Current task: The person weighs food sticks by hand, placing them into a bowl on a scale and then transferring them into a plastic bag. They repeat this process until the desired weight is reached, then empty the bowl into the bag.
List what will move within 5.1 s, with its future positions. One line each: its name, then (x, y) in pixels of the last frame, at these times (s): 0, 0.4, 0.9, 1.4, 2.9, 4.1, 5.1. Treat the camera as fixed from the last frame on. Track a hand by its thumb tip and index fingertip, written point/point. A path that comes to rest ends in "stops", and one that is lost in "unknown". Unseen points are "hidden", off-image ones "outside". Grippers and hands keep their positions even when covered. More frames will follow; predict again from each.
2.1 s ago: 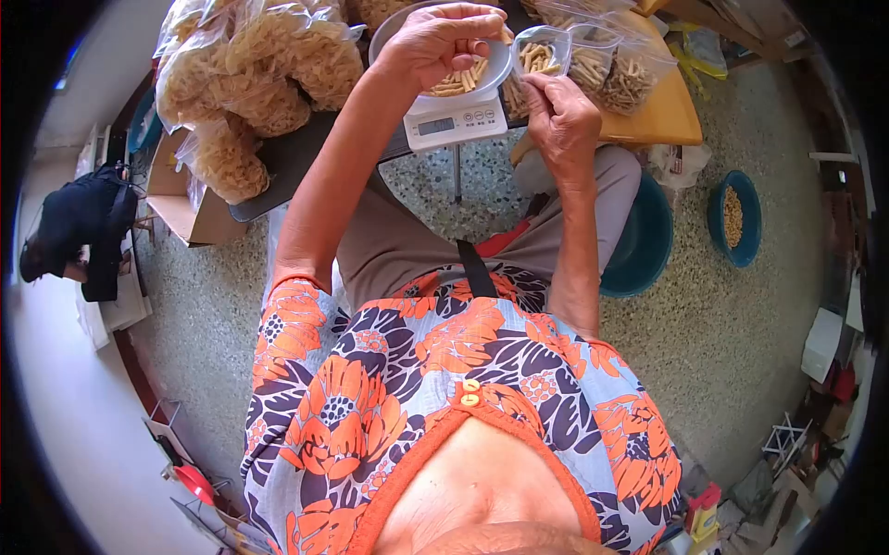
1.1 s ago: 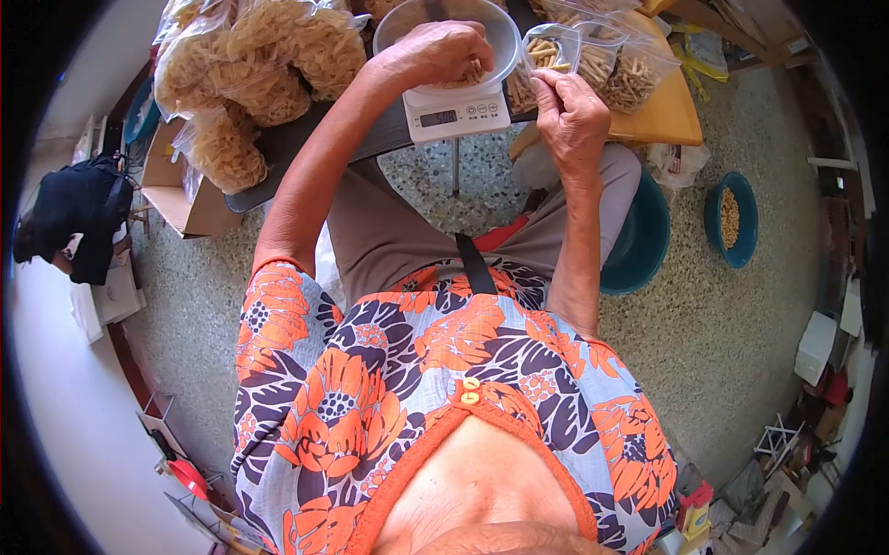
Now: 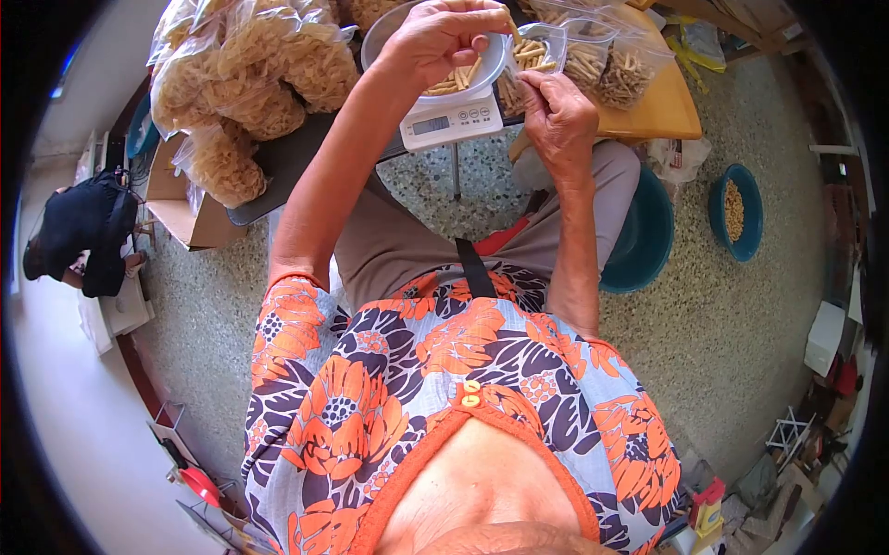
left hand: (494, 10)/(498, 12) (527, 22)/(524, 15) (460, 79)/(472, 76) (452, 78)/(465, 71) (495, 31)/(493, 22) (462, 73)/(468, 72) (508, 20)/(508, 14)

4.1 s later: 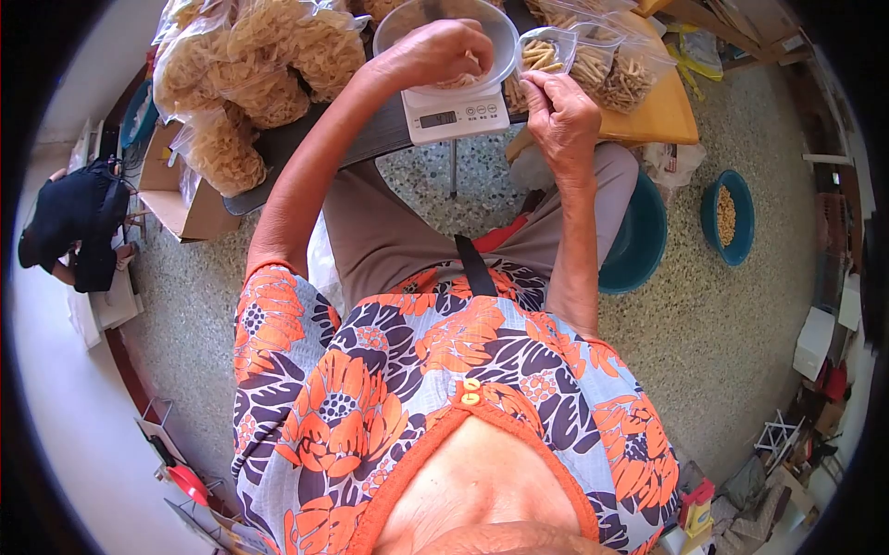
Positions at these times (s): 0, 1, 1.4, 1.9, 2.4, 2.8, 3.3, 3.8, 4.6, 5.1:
left hand: (472, 69)/(478, 68) (523, 19)/(523, 14) (449, 20)/(450, 12) (456, 61)/(447, 57) (465, 51)/(451, 49) (507, 12)/(509, 28) (486, 32)/(479, 30) (483, 56)/(473, 55) (476, 39)/(470, 37) (478, 57)/(467, 56)

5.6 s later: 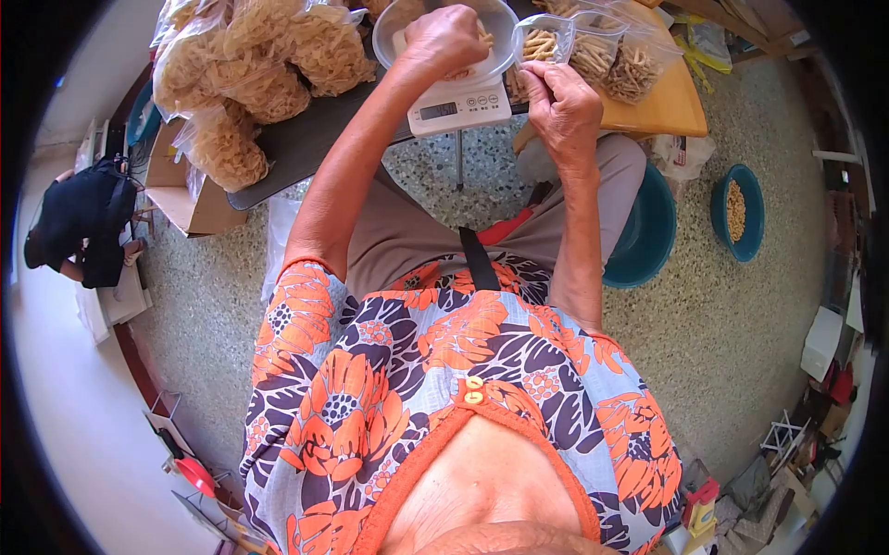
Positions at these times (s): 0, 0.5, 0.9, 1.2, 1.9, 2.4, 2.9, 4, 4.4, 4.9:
left hand: (481, 44)/(469, 46) (538, 20)/(532, 26) outside (453, 16)/(450, 14) (454, 20)/(452, 14) (454, 20)/(448, 15) (528, 17)/(524, 18) (476, 35)/(473, 32) (478, 32)/(483, 22) (522, 28)/(517, 32)

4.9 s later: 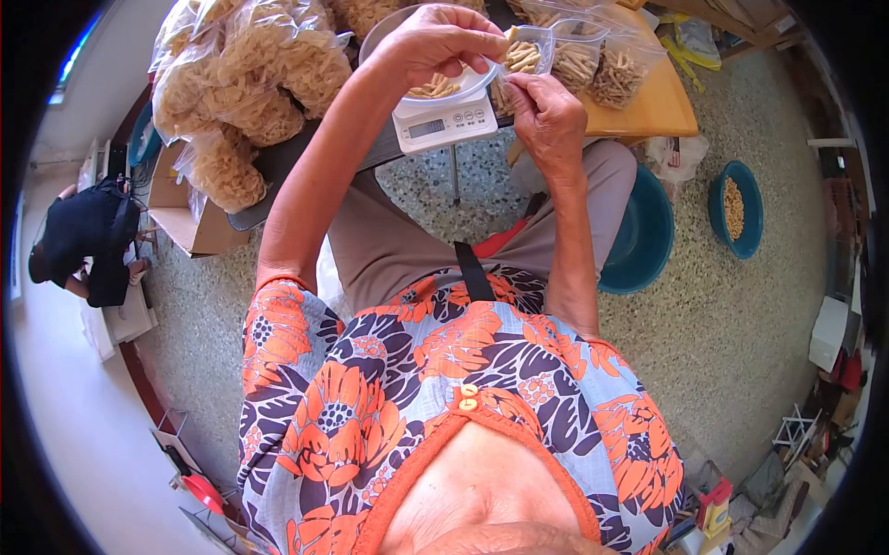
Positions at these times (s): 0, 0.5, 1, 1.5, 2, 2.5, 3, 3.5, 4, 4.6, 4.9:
left hand: (499, 42)/(495, 46) (480, 15)/(476, 9) (451, 53)/(454, 50) (458, 46)/(460, 42) (464, 6)/(472, 14) (518, 22)/(513, 14) (457, 68)/(452, 58) (451, 65)/(447, 56) (448, 5)/(456, 13) (517, 43)/(502, 38) (457, 31)/(449, 28)

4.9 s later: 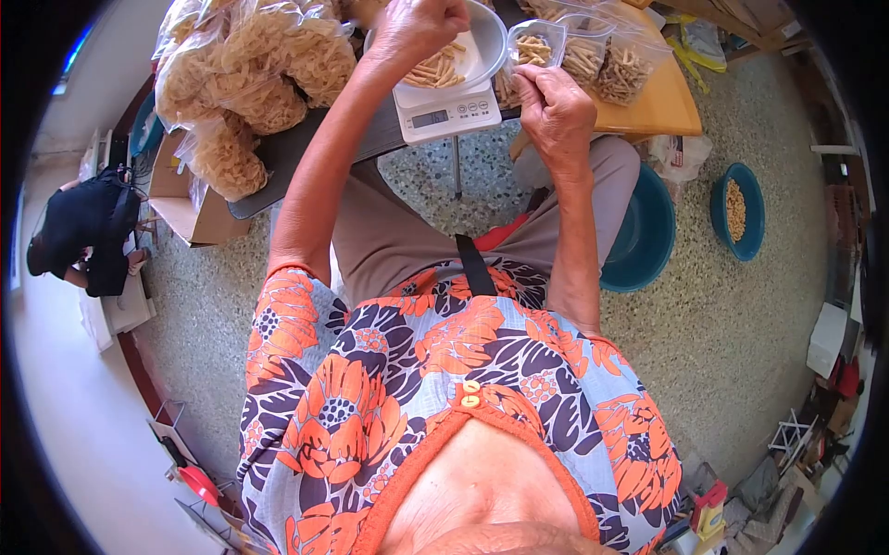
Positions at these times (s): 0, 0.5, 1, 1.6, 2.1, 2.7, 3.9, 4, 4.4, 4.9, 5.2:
left hand: (463, 23)/(455, 19) (442, 43)/(434, 38) (444, 42)/(439, 33) (514, 47)/(499, 47) (520, 22)/(506, 17) (435, 36)/(426, 34) (509, 13)/(506, 26) (526, 21)/(520, 30) (472, 9)/(470, 8) (437, 47)/(427, 42) (438, 49)/(425, 45)

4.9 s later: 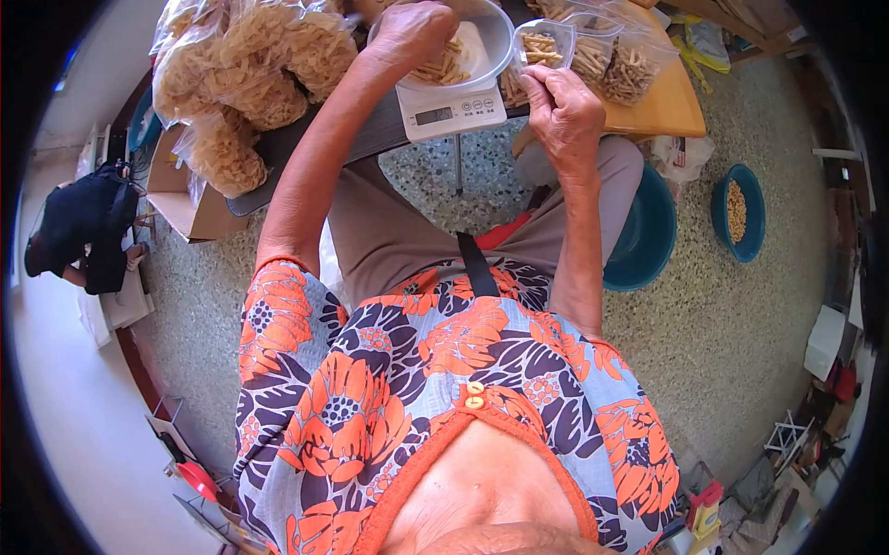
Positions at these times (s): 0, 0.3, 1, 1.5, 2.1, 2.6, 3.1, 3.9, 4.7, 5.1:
left hand: (442, 43)/(432, 38) (442, 45)/(430, 40) (486, 15)/(489, 18) (524, 25)/(515, 21) (435, 45)/(429, 42) (438, 42)/(427, 37) (450, 39)/(438, 33) (519, 5)/outside (419, 30)/(415, 27) (445, 29)/(434, 29)

